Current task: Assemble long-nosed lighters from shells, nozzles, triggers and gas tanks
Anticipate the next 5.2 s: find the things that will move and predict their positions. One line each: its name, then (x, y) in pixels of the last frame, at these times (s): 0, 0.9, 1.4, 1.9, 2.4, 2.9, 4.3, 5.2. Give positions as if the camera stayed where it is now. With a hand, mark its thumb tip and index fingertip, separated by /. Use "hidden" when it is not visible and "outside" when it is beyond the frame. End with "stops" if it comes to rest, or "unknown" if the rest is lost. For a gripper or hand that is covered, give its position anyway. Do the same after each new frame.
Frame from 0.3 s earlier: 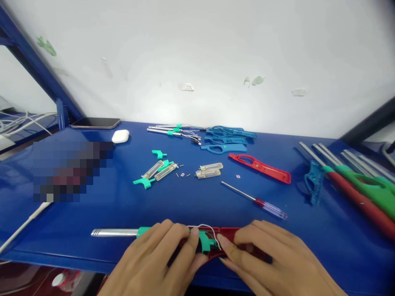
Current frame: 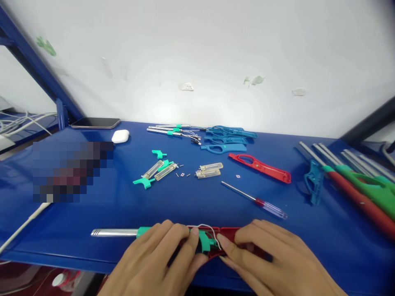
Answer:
red lighter body with metal nozzle and green trigger: (207, 240) (207, 240) (207, 240) (207, 240) (205, 242) (211, 241) (219, 240) (220, 240)
left hand: (187, 272)/(200, 254) (198, 256)/(198, 243) (171, 259)/(197, 239) (166, 253)/(190, 236) (172, 237)/(196, 237) (194, 241)/(206, 236) (207, 241)/(210, 237) (205, 238)/(207, 237)
right hand: (241, 258)/(223, 248) (235, 249)/(227, 257) (236, 250)/(223, 249) (243, 259)/(222, 247) (248, 260)/(225, 246) (248, 266)/(225, 248) (240, 254)/(222, 249) (256, 256)/(223, 250)

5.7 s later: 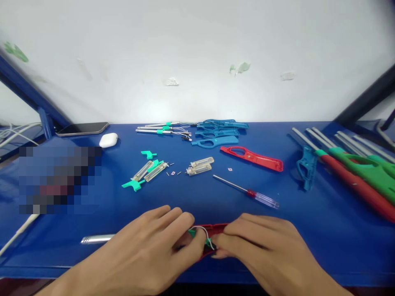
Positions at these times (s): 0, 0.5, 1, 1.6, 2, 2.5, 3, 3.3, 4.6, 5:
red lighter body with metal nozzle and green trigger: (207, 238) (206, 237) (204, 239) (200, 240) (199, 241) (202, 239) (202, 239) (196, 241) (191, 241) (188, 241)
left hand: (191, 241)/(197, 238) (191, 243)/(198, 238) (179, 246)/(200, 237) (160, 248)/(193, 237) unknown
right hand: (229, 255)/(216, 255) (225, 254)/(211, 248) (225, 255)/(213, 247) (226, 254)/(216, 249) (224, 257)/(214, 242) (225, 249)/(216, 247) (223, 250)/(213, 250) (223, 253)/(209, 231) (231, 257)/(216, 240) (223, 195)/(207, 201)

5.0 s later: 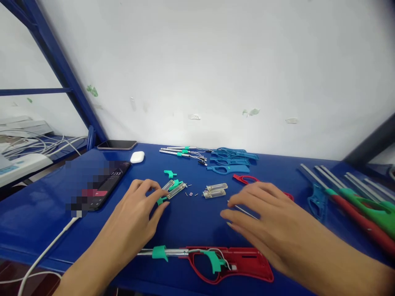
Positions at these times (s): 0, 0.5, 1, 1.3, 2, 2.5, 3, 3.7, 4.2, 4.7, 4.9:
clear gas tank: (177, 191) (176, 191) (187, 174) (211, 183) (252, 185) (241, 190) (244, 185) (236, 193) (235, 193) (235, 196) (236, 199)
small white plastic valve ring: (191, 194) (191, 194) (191, 194) (192, 194) (192, 194) (203, 176) (222, 177) (230, 188) (230, 190) (231, 192) (231, 196)
left hand: (165, 198)/(169, 195) (170, 194)/(169, 196) (179, 177)/(179, 183) (199, 182)/(199, 195) (193, 194)/(194, 185) (211, 177)/(204, 180) (222, 173)/(220, 173) (234, 186)/(227, 183) (236, 188)/(221, 182) (233, 189)/(213, 182) (235, 194)/(211, 186)
right hand: (241, 219)/(227, 223) (196, 194)/(196, 193) (194, 166)/(190, 175) (208, 160)/(207, 170) (249, 172)/(237, 167) (237, 184)/(226, 179) (240, 180)/(231, 183) (235, 189)/(225, 199) (235, 190)/(229, 204) (235, 190)/(230, 203) (238, 193)/(230, 206)

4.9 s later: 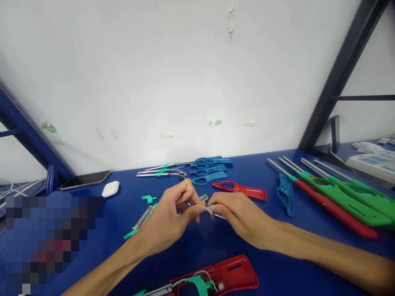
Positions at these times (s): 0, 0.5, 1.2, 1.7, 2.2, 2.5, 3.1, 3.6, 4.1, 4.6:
red lighter body with metal nozzle and green trigger: (195, 284) (195, 284) (195, 284) (195, 284) (204, 288) (204, 288) (203, 287) (204, 286) (204, 290) (206, 292)
clear gas tank: (214, 210) (215, 210) (225, 259) outside outside (234, 289) (234, 285) (227, 254) (226, 263) (225, 266)
small white plastic valve ring: (207, 209) (208, 209) (222, 268) outside outside outside outside (223, 260) (218, 264) (216, 268)
left hand: (208, 207)/(184, 206) (206, 207)/(181, 208) (209, 204)/(209, 207) (191, 234)/(204, 238) (193, 275)/(205, 269) (194, 275)/(205, 263) (188, 272)/(202, 260) (195, 265)/(206, 266) (196, 266)/(208, 265) (194, 273)/(208, 262)
right hand: (212, 204)/(209, 219) (212, 205)/(215, 222) (222, 271)/(221, 267) (217, 271)/(227, 286) (218, 265)/(229, 281) (218, 260)/(228, 278) (216, 259)/(226, 276) (218, 273)/(231, 268) (221, 270)/(237, 279) (217, 274)/(238, 285)

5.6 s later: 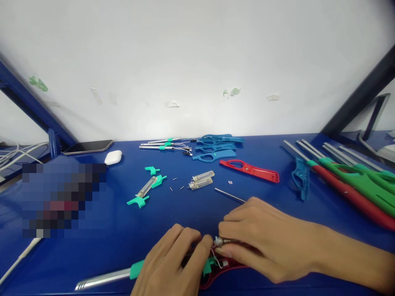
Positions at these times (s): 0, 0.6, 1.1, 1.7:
left hand: (189, 255)/(208, 237) (193, 255)/(207, 240) (193, 260)/(206, 239) (199, 266)/(204, 243)

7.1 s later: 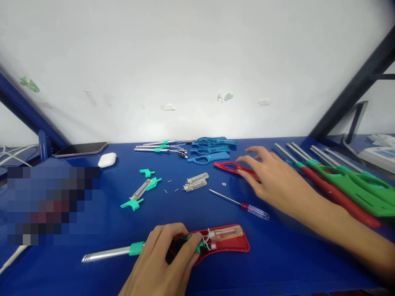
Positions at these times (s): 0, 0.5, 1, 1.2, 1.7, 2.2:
red lighter body with metal nozzle and green trigger: (201, 245) (200, 246) (193, 247) (193, 247) (191, 250) (191, 251)
red lighter shell cover: (242, 170) (240, 168) (227, 192) (216, 228) (213, 239) (210, 242)
left hand: (185, 252)/(200, 237) (187, 251)/(199, 230) (170, 245)/(178, 215) (164, 243)/(158, 205) (155, 256)/(174, 238) (160, 251)/(171, 233)
right hand: (243, 169)/(239, 162) (247, 171)/(241, 171) (240, 187)/(221, 183) (235, 216)/(214, 211) (221, 255)/(208, 237) (217, 263)/(204, 239)

